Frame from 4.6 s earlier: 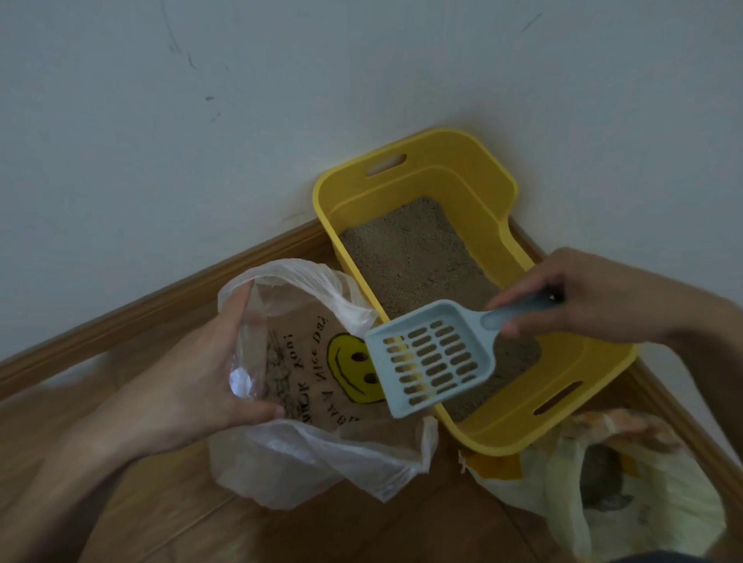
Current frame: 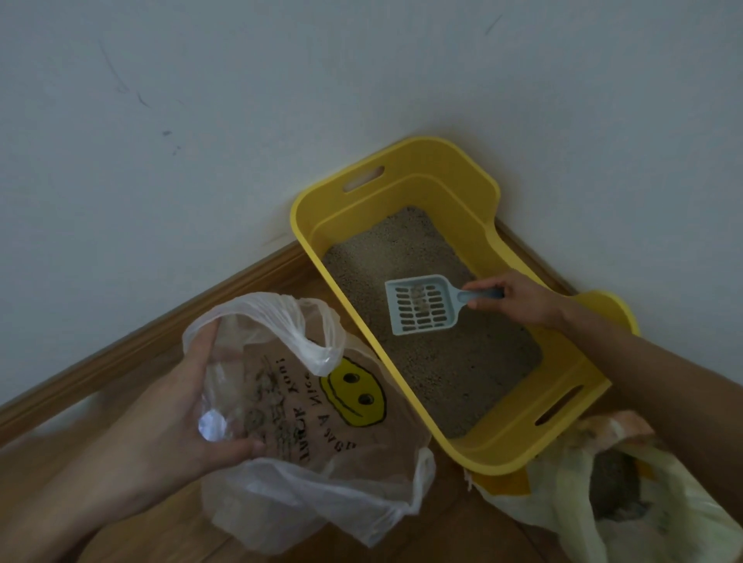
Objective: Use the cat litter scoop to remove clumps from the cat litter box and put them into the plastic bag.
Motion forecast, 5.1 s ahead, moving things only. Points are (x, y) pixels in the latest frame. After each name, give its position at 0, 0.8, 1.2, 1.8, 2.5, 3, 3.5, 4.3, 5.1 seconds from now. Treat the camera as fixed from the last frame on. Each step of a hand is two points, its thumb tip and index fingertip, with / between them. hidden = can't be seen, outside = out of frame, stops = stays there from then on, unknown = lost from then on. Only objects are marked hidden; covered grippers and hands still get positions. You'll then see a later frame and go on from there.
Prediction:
light blue slotted litter scoop: (434, 303) (445, 285) (441, 352) (367, 386) (372, 391) (359, 399) (432, 396) (456, 364) (436, 354)
left hand: (270, 442)/(242, 303) (272, 438)/(246, 311) (268, 445)/(223, 304) (270, 445)/(222, 309) (274, 443)/(238, 303) (271, 444)/(226, 303) (274, 451)/(233, 301) (277, 444)/(252, 314) (276, 458)/(247, 306)
right hand: (473, 301)/(458, 289) (489, 283)/(470, 270) (485, 325)/(456, 321) (377, 355)/(374, 334) (372, 357)/(366, 328) (368, 345)/(379, 359) (458, 378)/(416, 355) (479, 363)/(481, 347) (458, 359)/(460, 353)

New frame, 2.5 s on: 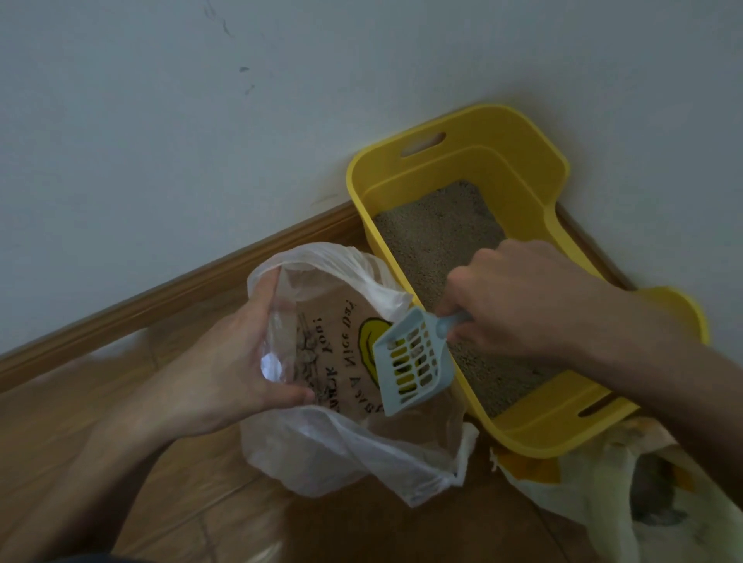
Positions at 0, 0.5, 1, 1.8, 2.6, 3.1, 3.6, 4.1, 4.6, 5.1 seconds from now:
light blue slotted litter scoop: (421, 354) (418, 357) (506, 359) (500, 344) (477, 332) (512, 341) (478, 335) (443, 293) (424, 273) (423, 269)
left hand: (321, 391)/(300, 249) (318, 391)/(287, 248) (322, 397)/(292, 248) (321, 393)/(310, 263) (325, 404)/(309, 253) (319, 402)/(304, 255) (324, 401)/(329, 271) unknown
right hand: (426, 320)/(420, 292) (428, 307)/(447, 317) (539, 344)/(490, 316) (526, 345)/(528, 330) (501, 340)/(501, 334) (539, 333)/(544, 324) (496, 332)/(498, 332) (453, 302)/(460, 292) (425, 284)/(429, 286) (428, 282)/(431, 283)

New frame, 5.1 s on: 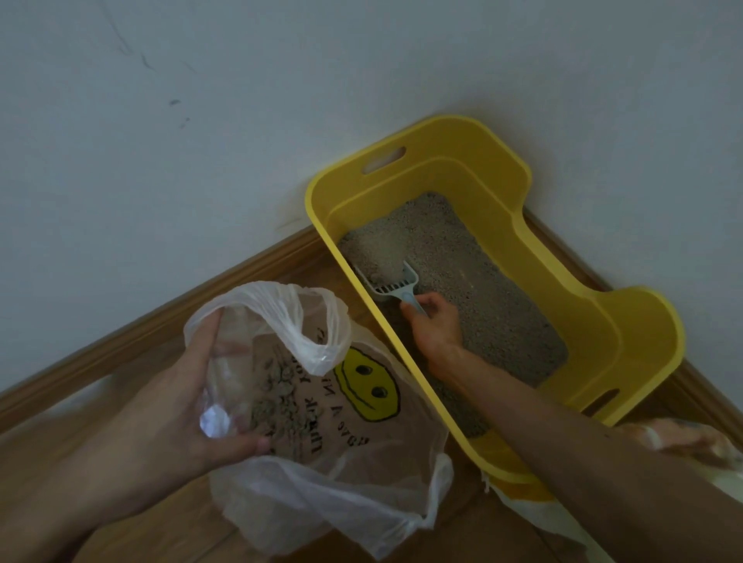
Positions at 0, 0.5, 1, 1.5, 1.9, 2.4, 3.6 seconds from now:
light blue slotted litter scoop: (397, 287) (420, 261) (431, 263) (455, 252) (471, 264) (471, 372) (341, 382)
left hand: (268, 443)/(259, 328) (276, 438)/(255, 312) (281, 442)/(251, 307) (286, 441)/(259, 305) (286, 449)/(255, 296) (282, 442)/(233, 287) (280, 444)/(253, 318)
right hand: (403, 299)/(406, 300) (432, 287)/(433, 289) (449, 290)/(450, 289) (480, 282)/(480, 280) (506, 291)/(502, 283) (524, 385)/(505, 362) (402, 377)/(404, 379)

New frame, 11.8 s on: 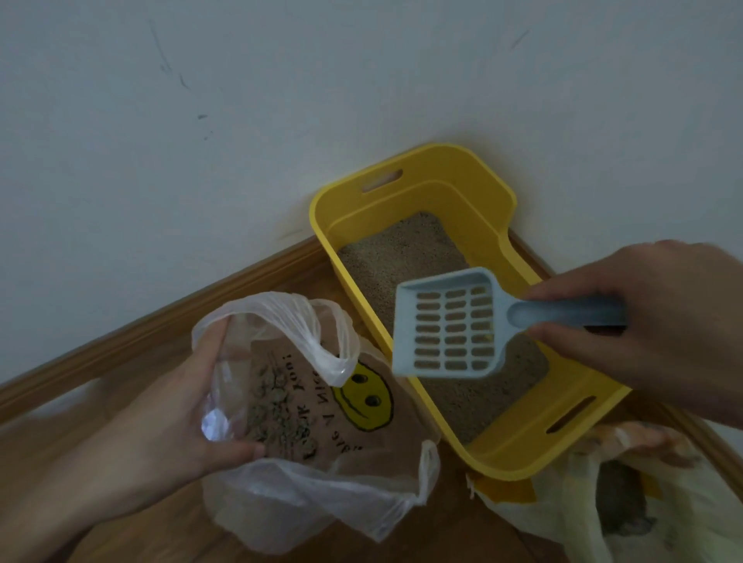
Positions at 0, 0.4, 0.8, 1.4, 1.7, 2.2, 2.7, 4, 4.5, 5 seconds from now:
light blue slotted litter scoop: (478, 320) (354, 384) (362, 386) (543, 333) (498, 364) (473, 353) (435, 324) (391, 276) (411, 272) (418, 275)
left hand: (282, 446)/(262, 307) (270, 444)/(247, 308) (268, 449)/(246, 321) (275, 445)/(256, 308) (273, 446)/(252, 307) (275, 445)/(252, 308) (277, 446)/(257, 311) (295, 468)/(272, 321) unknown
right hand: (528, 323)/(502, 313) (395, 400)/(386, 371) (427, 388)/(413, 375) (581, 338)/(568, 324) (522, 356)/(517, 350) (493, 355)/(498, 350) (449, 330)/(451, 330) (398, 284)/(401, 285) (429, 293)/(428, 292) (441, 301)/(439, 298)

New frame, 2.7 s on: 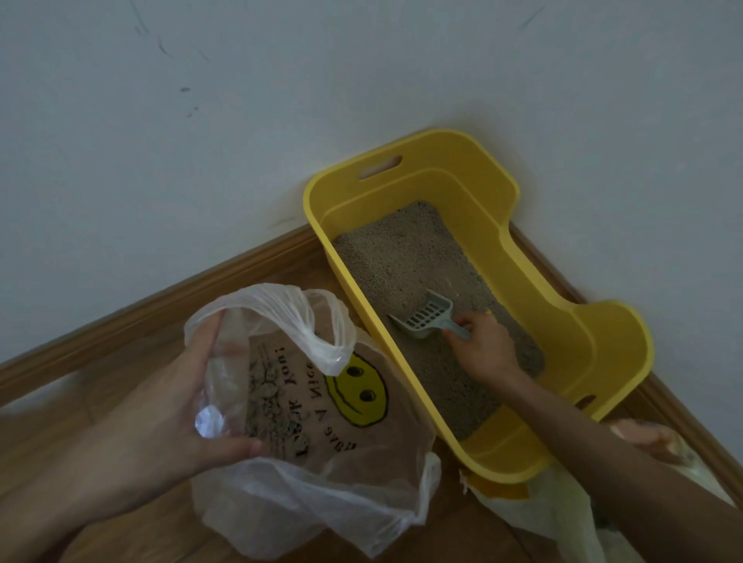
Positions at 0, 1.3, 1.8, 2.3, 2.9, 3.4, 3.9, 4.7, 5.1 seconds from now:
light blue slotted litter scoop: (432, 317) (387, 267) (408, 264) (416, 267) (432, 294) (468, 353) (412, 400) (359, 401) (358, 394)
left hand: (270, 446)/(249, 305) (291, 475)/(266, 318) unknown
right hand: (446, 324)/(448, 324) (395, 275)/(397, 277) (426, 286)/(425, 284) (439, 295)/(437, 291) (464, 327)/(459, 318) (513, 392)/(501, 373) (463, 420)/(441, 400) (426, 407)/(396, 392) (426, 400)/(397, 388)

